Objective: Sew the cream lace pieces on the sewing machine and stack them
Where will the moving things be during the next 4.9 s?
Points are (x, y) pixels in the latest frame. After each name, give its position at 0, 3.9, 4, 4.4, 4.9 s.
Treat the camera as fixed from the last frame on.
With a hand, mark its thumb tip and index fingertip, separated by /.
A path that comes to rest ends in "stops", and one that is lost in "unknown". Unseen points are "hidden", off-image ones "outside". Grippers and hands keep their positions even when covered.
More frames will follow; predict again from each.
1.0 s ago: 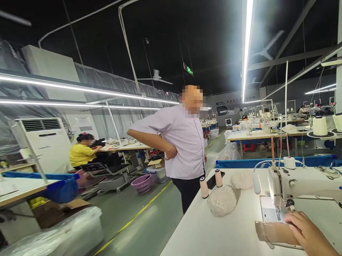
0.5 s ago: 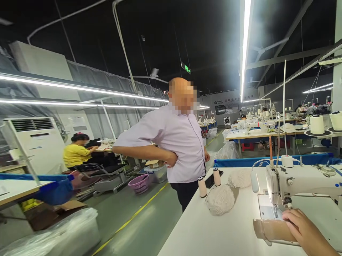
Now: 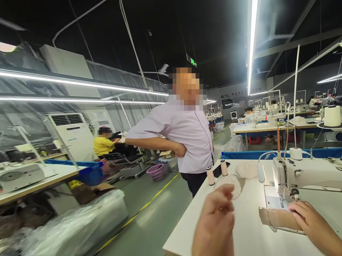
right hand: (292, 211)/(286, 210) (288, 210)/(287, 214) (289, 208)/(286, 217) (296, 217)/(290, 219) (294, 214)/(291, 222)

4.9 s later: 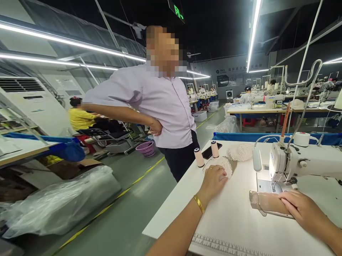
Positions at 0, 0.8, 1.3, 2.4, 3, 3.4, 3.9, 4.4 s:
cream lace piece: (222, 167) (263, 215) (273, 218) (276, 214) (277, 217) (278, 216) (277, 221) (276, 217)
left hand: (226, 177)/(226, 178) (260, 194)/(254, 190) (272, 199)/(266, 204) (269, 204)/(274, 207) (269, 208)/(275, 212) (274, 213)/(276, 216) (268, 197)/(266, 199) (270, 196)/(270, 205)
right hand: (283, 199)/(279, 204) (278, 198)/(275, 200) (277, 203)/(280, 207) (283, 206)/(279, 208) (288, 217)/(276, 214) (288, 218)/(280, 215) (277, 195)/(279, 200) (283, 198)/(275, 198)

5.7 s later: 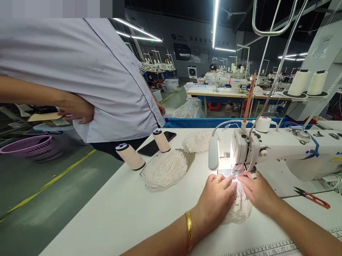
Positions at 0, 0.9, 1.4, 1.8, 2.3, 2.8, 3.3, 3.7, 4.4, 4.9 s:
cream lace piece: (239, 203) (231, 195) (235, 187) (236, 182) (235, 183) (236, 183) (235, 192) (235, 190) (235, 182) (236, 180)
left hand: (231, 193)/(234, 193) (229, 212)/(230, 197) (223, 194)/(227, 198) (226, 192)/(233, 189) unknown
right hand: (247, 183)/(238, 184) (237, 202)/(239, 202) (243, 192)/(240, 197) (245, 185)/(243, 190) (246, 181)/(245, 185) (244, 184)/(244, 190) (239, 202)/(242, 206) (240, 204)/(248, 210) (241, 191)/(247, 199) (241, 186)/(237, 185)

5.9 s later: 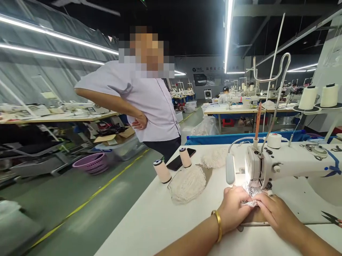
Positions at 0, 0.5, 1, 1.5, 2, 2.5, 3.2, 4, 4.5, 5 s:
cream lace piece: (252, 196) (254, 192) (252, 194) (253, 193) (250, 189) (246, 184) (245, 185) (257, 216) (256, 212) (255, 203)
left hand: (253, 202)/(252, 205) (252, 203)/(251, 211) (250, 213)/(256, 216) (248, 204)/(253, 207) (248, 202)/(252, 208) (247, 196)/(250, 201) (248, 200)/(240, 198) (250, 211)/(252, 213) (250, 210)/(252, 211) (248, 205)/(253, 208)
right hand: (260, 200)/(253, 203) (264, 204)/(255, 207) (267, 211)/(258, 216) (268, 206)/(254, 204) (269, 206)/(254, 205) (268, 201)/(254, 198) (267, 201)/(254, 198) (261, 212)/(258, 217) (261, 208)/(257, 212) (264, 206)/(255, 206)

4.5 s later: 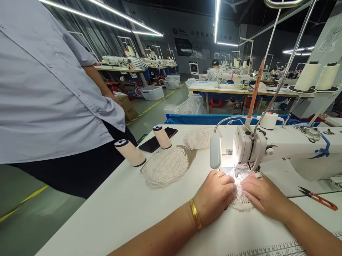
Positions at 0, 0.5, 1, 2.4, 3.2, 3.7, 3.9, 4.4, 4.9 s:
cream lace piece: (240, 194) (240, 186) (236, 180) (231, 172) (213, 177) (224, 198) (226, 207) (230, 212) (228, 215)
left hand: (234, 192)/(236, 194) (232, 188)/(237, 190) (235, 198)/(237, 204) (226, 184)/(231, 173) (214, 175)/(222, 169) (223, 187)/(225, 176) (231, 196)/(231, 188) (238, 191)/(231, 186) (236, 187)/(223, 195)
right hand: (245, 191)/(241, 194) (248, 189)/(240, 189) (251, 196)/(240, 197) (248, 184)/(239, 179) (212, 200)/(208, 199) (235, 198)/(236, 205) (234, 201)/(240, 206) (240, 188)/(241, 191) (239, 193)/(240, 196)

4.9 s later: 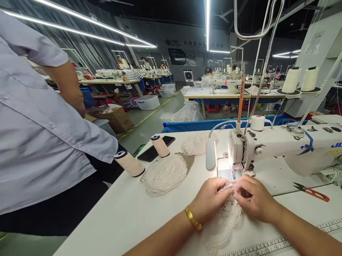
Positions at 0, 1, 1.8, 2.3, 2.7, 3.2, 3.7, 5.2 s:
cream lace piece: (227, 215) (230, 217) (230, 215) (228, 209) (227, 204) (227, 199) (228, 195) (231, 180)
left hand: (233, 188)/(221, 197) (234, 191)/(234, 195) (227, 191)/(231, 198) (229, 188)/(233, 189) (228, 185)/(234, 186) (228, 184)/(233, 186) unknown
right hand: (237, 193)/(238, 196) (238, 190)/(239, 194) (239, 184)/(239, 187) (242, 184)/(237, 188) (243, 183)/(237, 185) (243, 183)/(237, 183) (243, 183)/(237, 184) (236, 179)/(235, 185)

